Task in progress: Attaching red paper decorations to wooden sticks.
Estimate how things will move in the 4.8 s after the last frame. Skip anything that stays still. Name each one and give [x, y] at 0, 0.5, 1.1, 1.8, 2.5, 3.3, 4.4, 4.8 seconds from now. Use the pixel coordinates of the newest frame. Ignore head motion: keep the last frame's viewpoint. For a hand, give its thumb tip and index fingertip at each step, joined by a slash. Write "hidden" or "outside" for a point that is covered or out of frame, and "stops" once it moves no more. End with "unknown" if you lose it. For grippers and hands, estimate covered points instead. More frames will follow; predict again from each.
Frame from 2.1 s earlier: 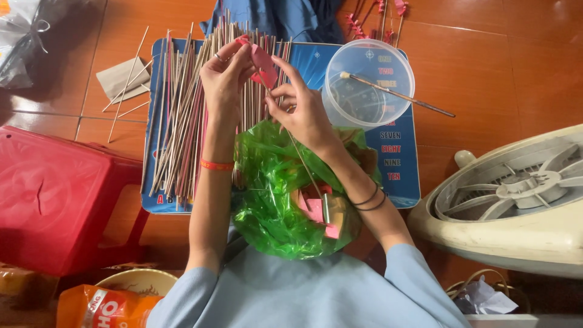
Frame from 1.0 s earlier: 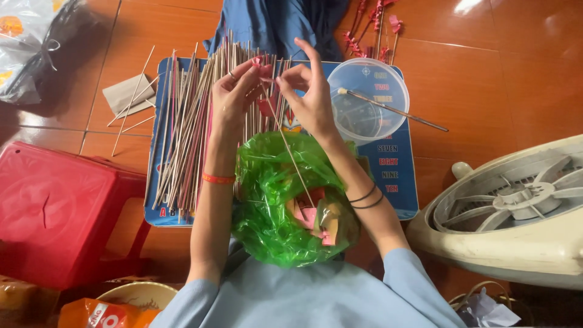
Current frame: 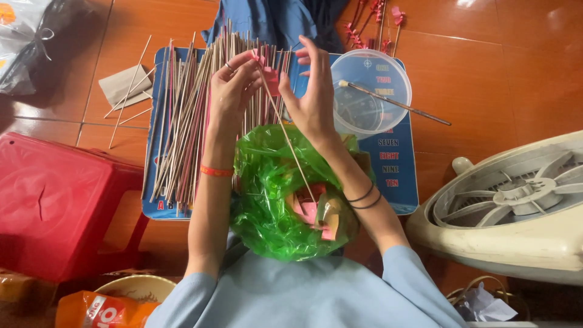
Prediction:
right hand: [282, 73]/[302, 37] [265, 106]/[276, 64] [263, 102]/[275, 59] [270, 87]/[292, 47] [272, 84]/[285, 42] [280, 87]/[289, 45] [272, 99]/[291, 53] [271, 99]/[286, 52]

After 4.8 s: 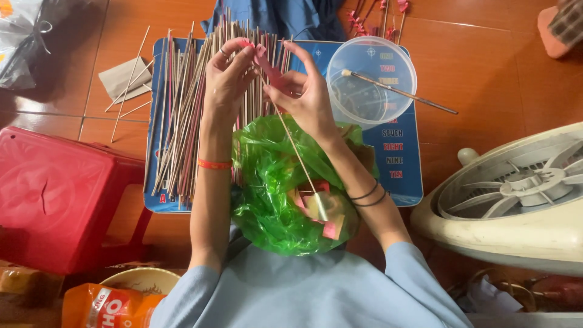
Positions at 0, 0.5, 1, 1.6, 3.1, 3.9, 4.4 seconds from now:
thin wooden stick: [283, 120] [286, 119] [284, 119] [282, 119] [284, 111] [280, 107] [279, 109]
red fringed paper strip: [268, 66] [268, 66] [264, 62] [261, 61] [273, 56] [253, 50] [261, 50]
left hand: [246, 50]/[247, 45] [245, 51]/[249, 43] [245, 51]/[248, 43] [246, 51]/[247, 33] [249, 55]/[238, 21] [244, 47]/[230, 14] [246, 47]/[224, 7]
right hand: [269, 91]/[284, 43] [268, 91]/[291, 41] [272, 91]/[280, 53] [271, 91]/[266, 63] [259, 93]/[291, 34] [268, 90]/[280, 48] [270, 90]/[279, 47]

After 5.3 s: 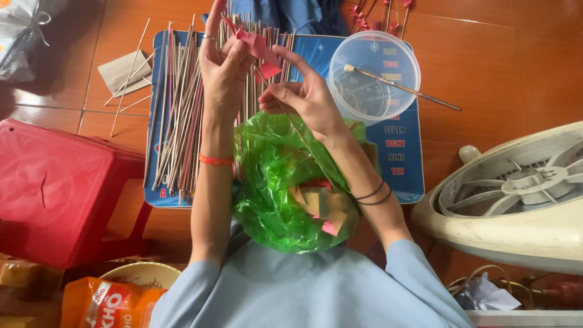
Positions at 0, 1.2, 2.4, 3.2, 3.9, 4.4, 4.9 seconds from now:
thin wooden stick: [281, 104] [271, 95] [283, 110] [282, 105] [285, 104] [282, 97] [273, 104]
red fringed paper strip: [258, 48] [246, 36] [263, 64] [280, 49] [284, 61] [269, 50] [265, 61]
left hand: [244, 42]/[219, 2] [233, 40]/[206, 5] [267, 78]/[264, 20] [259, 56]/[262, 37] [261, 51]/[265, 47] [249, 46]/[255, 44] [244, 54]/[250, 55]
right hand: [274, 88]/[278, 46] [266, 101]/[291, 40] [285, 56]/[267, 44] [292, 62]/[325, 16] [288, 72]/[327, 26] [274, 87]/[313, 31] [272, 96]/[276, 61]

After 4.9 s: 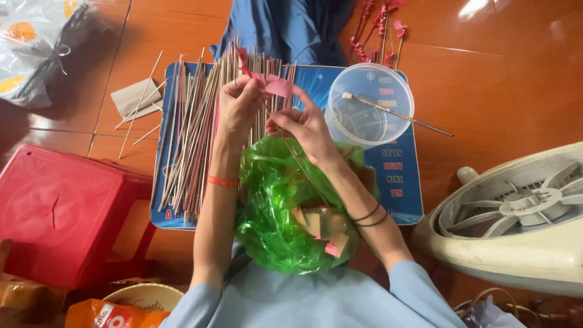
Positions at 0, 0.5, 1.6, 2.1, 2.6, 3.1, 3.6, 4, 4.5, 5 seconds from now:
thin wooden stick: [278, 123] [275, 116] [277, 116] [277, 115] [276, 115] [277, 119] [274, 114] [274, 112] [271, 113] [288, 107]
red fringed paper strip: [271, 84] [265, 74] [257, 69] [259, 74] [256, 70] [256, 68] [247, 61] [241, 57] [243, 56] [249, 44]
left hand: [252, 77]/[258, 78] [254, 76]/[260, 75] [245, 71]/[253, 73] [243, 73]/[254, 79] [248, 72]/[257, 76] [251, 74]/[257, 76] [245, 70]/[252, 71] [244, 67]/[252, 68] [246, 69]/[257, 72] [229, 64]/[260, 70]
right hand: [277, 116]/[282, 84] [274, 113]/[298, 69] [272, 118]/[294, 76] [278, 116]/[282, 80] [273, 118]/[283, 81] [280, 116]/[274, 86] [275, 117]/[286, 78] [272, 128]/[287, 79] [278, 119]/[277, 85] [291, 108]/[276, 88]

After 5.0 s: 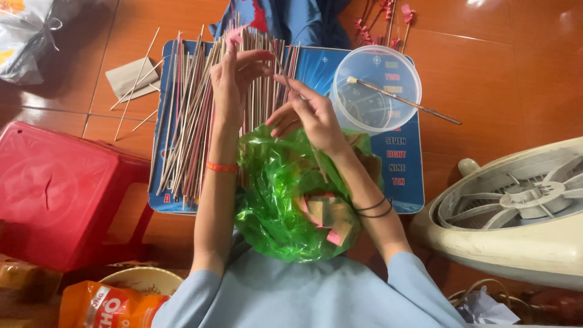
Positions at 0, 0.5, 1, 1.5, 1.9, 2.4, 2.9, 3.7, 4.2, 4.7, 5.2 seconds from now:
thin wooden stick: [290, 91] [323, 81] [304, 72] [302, 72] [309, 72] [310, 70] [314, 61] [312, 61] [318, 58] [313, 58] [307, 63]
red fringed paper strip: [250, 22] [275, 16] [292, 27] [282, 11] [287, 21] [281, 20] [280, 21] [282, 22] [278, 25] [271, 35] [283, 27]
left hand: [228, 44]/[261, 51] [215, 44]/[247, 59] [245, 17]/outside [285, 29]/[280, 14] [282, 37]/[289, 34] [274, 40]/[279, 36] [274, 50]/[280, 42] [280, 59]/[282, 51] [267, 60]/[273, 53] [252, 66]/[265, 66] [263, 14]/outside
right hand: [293, 93]/[277, 72] [330, 79]/[303, 64] [312, 99]/[300, 79] [300, 99]/[294, 79] [311, 94]/[301, 88] [311, 91]/[306, 86] [328, 83]/[318, 82] [318, 90]/[325, 75] [330, 80]/[318, 70] [323, 80]/[324, 62] [312, 89]/[322, 65]

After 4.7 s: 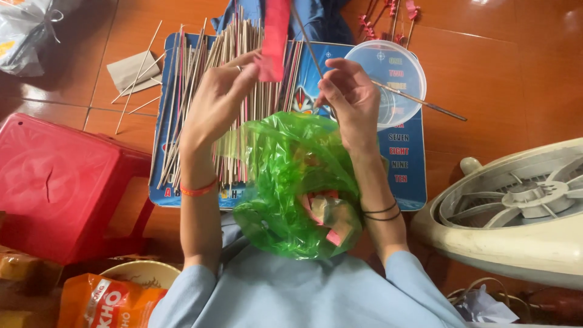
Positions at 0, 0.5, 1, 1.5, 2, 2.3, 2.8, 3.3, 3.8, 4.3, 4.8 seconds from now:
thin wooden stick: [315, 60] [310, 65] [307, 71] [303, 87] [304, 85] [300, 83] [302, 88] [375, 23] [330, 70] [309, 84] [251, 103]
red fringed paper strip: [274, 38] [287, 31] [271, 34] [263, 39] [265, 44] [257, 49] [252, 50] outside [127, 124] [134, 108] [134, 108]
green plastic bag of paper strips: [301, 186] [301, 186] [301, 186] [301, 186] [301, 186] [301, 186] [301, 186] [301, 186] [301, 186] [301, 186] [309, 175]
left hand: [255, 67]/[267, 67] [267, 16]/[264, 0] [280, 10]/[259, 1] [269, 35]/[257, 11] [263, 38]/[265, 21] [255, 26]/[262, 23] [243, 21]/[252, 21] outside [130, 101]/[117, 112] [323, 118]/[328, 104] [250, 76]/[270, 92]
right hand: [325, 82]/[326, 64] [314, 90]/[324, 67] [316, 90]/[329, 67] [319, 100]/[308, 101] [309, 102]/[313, 90] [306, 99]/[313, 87] [311, 102]/[310, 96] [385, 22]/[374, 3] [350, 104]/[340, 92] [324, 115]/[323, 96] [320, 189]/[308, 136]

